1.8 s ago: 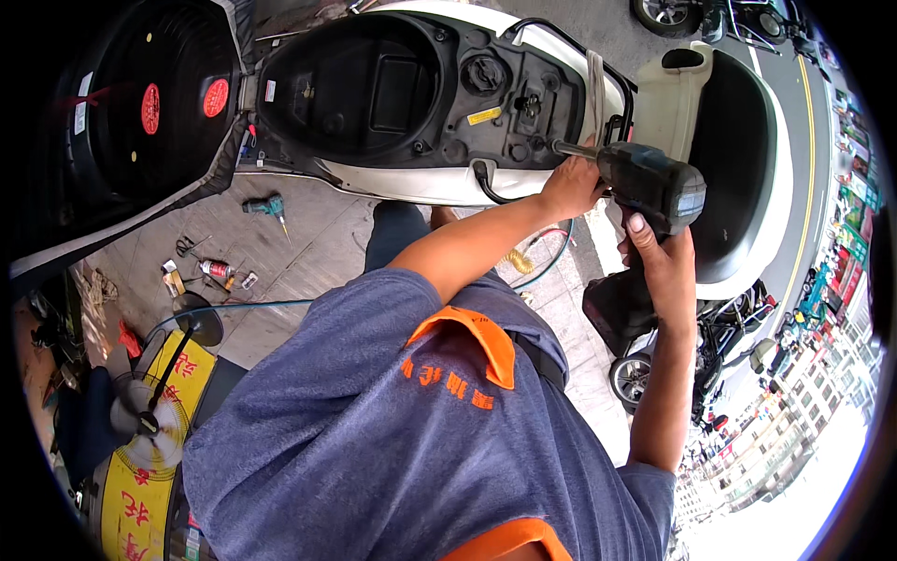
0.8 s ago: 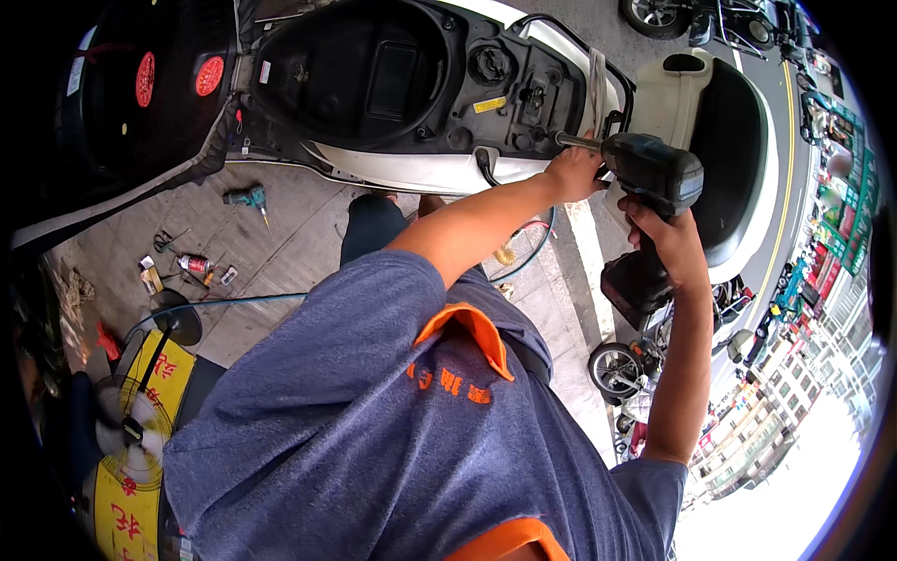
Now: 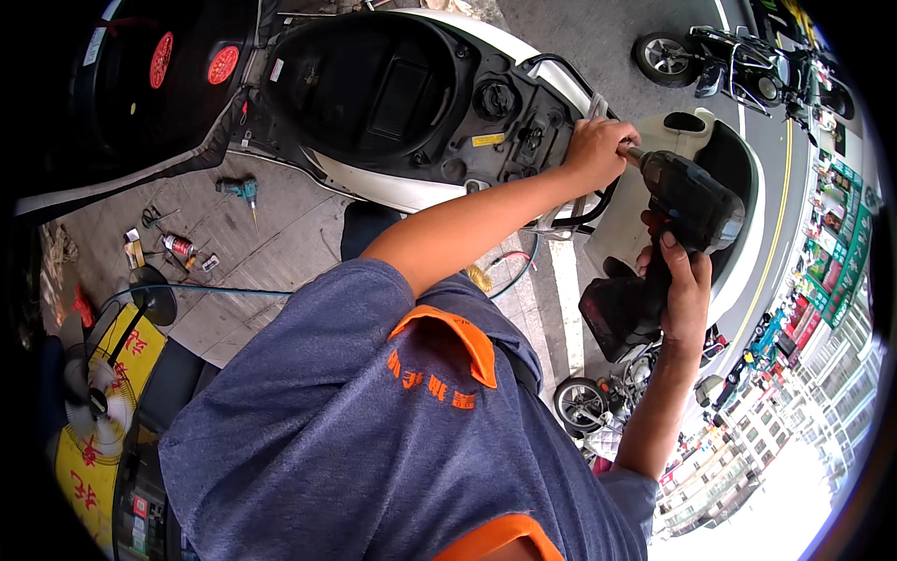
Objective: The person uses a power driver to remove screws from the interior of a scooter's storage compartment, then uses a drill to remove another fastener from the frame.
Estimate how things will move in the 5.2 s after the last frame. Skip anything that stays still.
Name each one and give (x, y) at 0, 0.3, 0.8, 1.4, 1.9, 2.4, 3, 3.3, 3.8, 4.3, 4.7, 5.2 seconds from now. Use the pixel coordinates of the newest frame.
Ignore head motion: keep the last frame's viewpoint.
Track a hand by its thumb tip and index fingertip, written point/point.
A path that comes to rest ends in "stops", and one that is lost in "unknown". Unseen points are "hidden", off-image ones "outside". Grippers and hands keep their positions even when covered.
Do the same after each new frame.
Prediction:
black cordless impact wrench: (673, 238) (654, 208) (660, 192) (650, 181) (643, 179) (652, 191) (373, 97) (373, 84) (314, 197) (316, 257) (266, 251) (230, 248)
long steel socket: (625, 150) (613, 135) (612, 128) (610, 124) (600, 121) (591, 108) (365, 61) (332, 89) (270, 194) (309, 260) (254, 257) (214, 250)
left hand: (619, 153)/(630, 147) (609, 141)/(619, 135) (613, 135)/(621, 133) (616, 129)/(620, 128) (609, 125)/(614, 118) (598, 107)/(605, 104) (404, 63)/(398, 63) (368, 95)/(370, 93) (285, 173)/(300, 170) (331, 241)/(342, 230) (277, 247)/(283, 240) (226, 247)/(231, 248)
right hand: (668, 232)/(653, 215) (656, 200)/(642, 187) (662, 185)/(648, 178) (652, 177)/(641, 174) (642, 168)/(634, 162) (650, 182)/(640, 163) (433, 99)/(427, 91) (424, 88)/(421, 88) (362, 196)/(360, 180) (333, 247)/(333, 231) (296, 231)/(300, 225) (265, 188)/(255, 169)

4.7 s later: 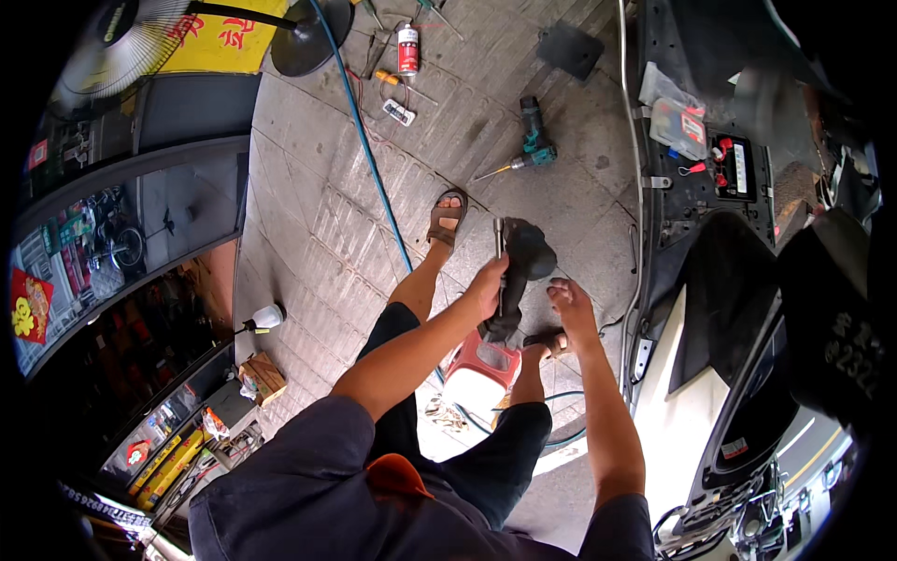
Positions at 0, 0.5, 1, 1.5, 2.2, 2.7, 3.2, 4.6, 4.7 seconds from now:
black cordless impact wrench: (519, 269) (433, 135) (444, 141) stops
long steel socket: (499, 245) (423, 113) (431, 114) hidden hidden hidden hidden hidden hidden
teal cordless drill: (535, 142) (535, 142) (524, 188) (537, 402) (668, 560) (713, 520) (721, 502) (765, 548) (768, 548)
left hand: (503, 253)/(515, 258) (427, 125)/(425, 131) (467, 208)/(483, 179) (502, 399)/(532, 376) (747, 386)/(749, 371) (714, 257)/(718, 249) (737, 281)/(738, 277) (773, 419)/(779, 421) (775, 416)/(781, 418)
right hand: (550, 292)/(552, 286) (538, 168)/(557, 145) (502, 203)/(529, 207) (526, 417)/(549, 385) (640, 537)/(646, 521) (680, 512)/(681, 496) (687, 497)/(685, 483) (732, 537)/(742, 513) (736, 535)/(744, 512)

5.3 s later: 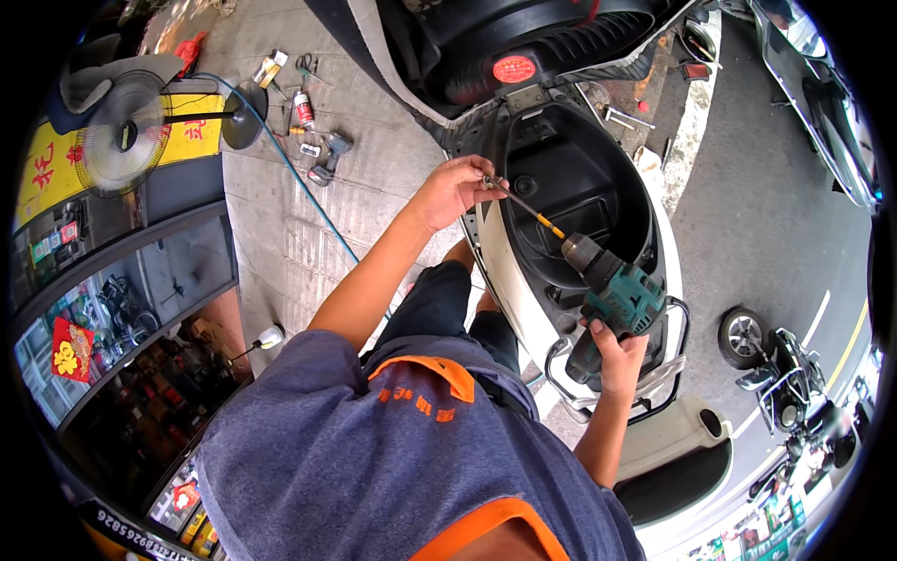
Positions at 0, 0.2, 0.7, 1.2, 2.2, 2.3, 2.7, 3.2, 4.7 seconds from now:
teal cordless drill: (618, 300) (621, 296) (660, 200) (628, 102) (613, 72) (609, 73) (606, 73) (609, 75) (587, 55)
small metal screw: (489, 181) (492, 179) (553, 110) (561, 97) (554, 100) (555, 99) (554, 96) (554, 97) hidden
left hand: (477, 173)/(488, 171) (478, 170)/(489, 168) (545, 110)/(554, 106) (556, 97)/(557, 90) (559, 108)/(558, 88) (561, 108)/(556, 87) (562, 107)/(556, 88) (561, 107)/(555, 90) (544, 144)/(529, 135)
right hand: (594, 321)/(604, 296) (603, 313)/(607, 290) (644, 219)/(649, 209) (624, 119)/(637, 109) (602, 86)/(631, 72) (602, 92)/(625, 76) (598, 91)/(617, 79) (599, 81)/(606, 76) (601, 82)/(599, 64)

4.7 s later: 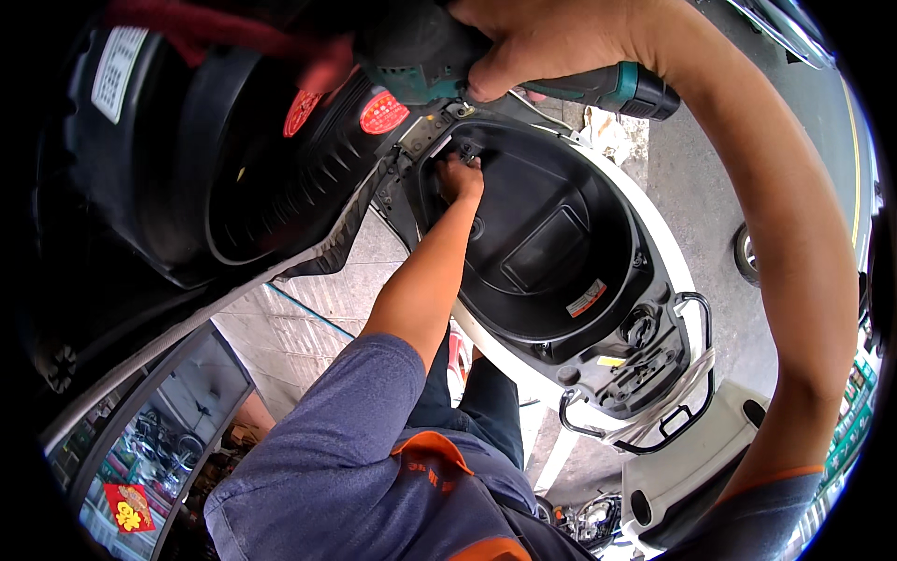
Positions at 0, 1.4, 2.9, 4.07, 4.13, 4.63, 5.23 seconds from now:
teal cordless drill: (448, 59) (634, 370) (578, 315) (605, 371) (610, 371) (642, 353) (627, 386)
small metal screw: hidden (417, 271) (422, 228) hidden hidden (518, 211) (449, 222)
left hand: (478, 160)/(457, 156) (398, 274)/(407, 263) (410, 222)/(422, 225) (517, 195)/(515, 183) (519, 194)/(516, 186) (504, 209)/(507, 210) (425, 223)/(432, 219)
right hand: (485, 95)/(476, 60) (623, 410)/(611, 365) (565, 355)/(562, 330) (588, 387)/(593, 365) (590, 387)/(595, 366) (623, 376)/(624, 349) (601, 420)/(601, 375)

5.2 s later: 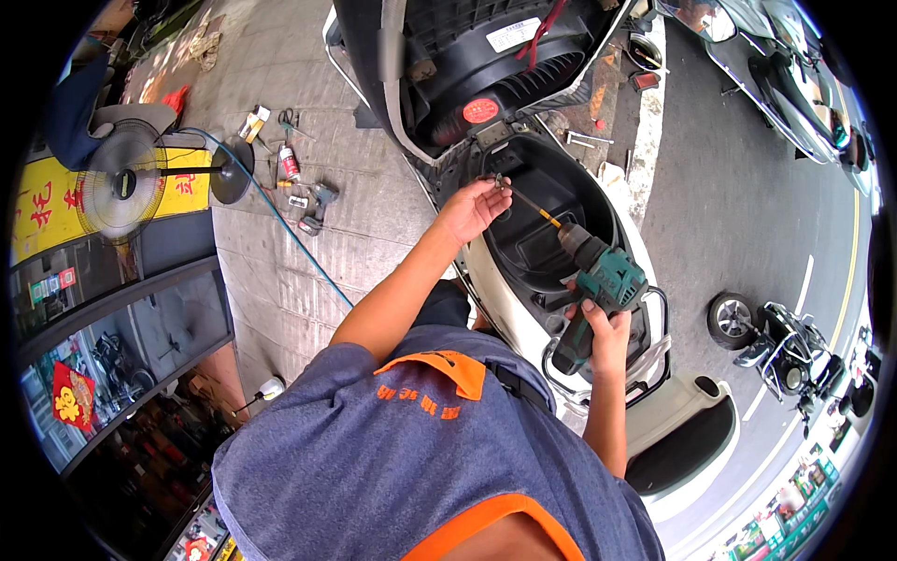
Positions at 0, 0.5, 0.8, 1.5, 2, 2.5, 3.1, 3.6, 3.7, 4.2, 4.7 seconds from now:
teal cordless drill: (603, 283) (595, 289) (595, 286) (598, 287) (598, 286) (595, 273) (575, 243) (538, 174) (532, 165) (528, 136) (502, 128)
small metal screw: (503, 184) (501, 187) (500, 188) (501, 189) (502, 187) (496, 193) (488, 177) (485, 157) (485, 156) (482, 154) (478, 152)
left hand: (487, 181)/(494, 179) (489, 188)/(492, 185) (489, 189)/(493, 186) (490, 190)/(495, 190) (491, 189)/(496, 189) (487, 190)/(493, 192) (479, 175)/(484, 179) (480, 155)/(483, 156) (480, 153)/(483, 154) (480, 153)/(482, 153) (480, 158)/(475, 150)
right hand: (586, 302)/(586, 279) (578, 303)/(578, 281) (577, 300)/(578, 279) (585, 299)/(581, 278) (585, 299)/(581, 279) (582, 293)/(584, 269) (569, 264)/(572, 243) (534, 197)/(543, 178) (530, 189)/(539, 167) (524, 158)/(534, 144) (500, 147)/(514, 122)

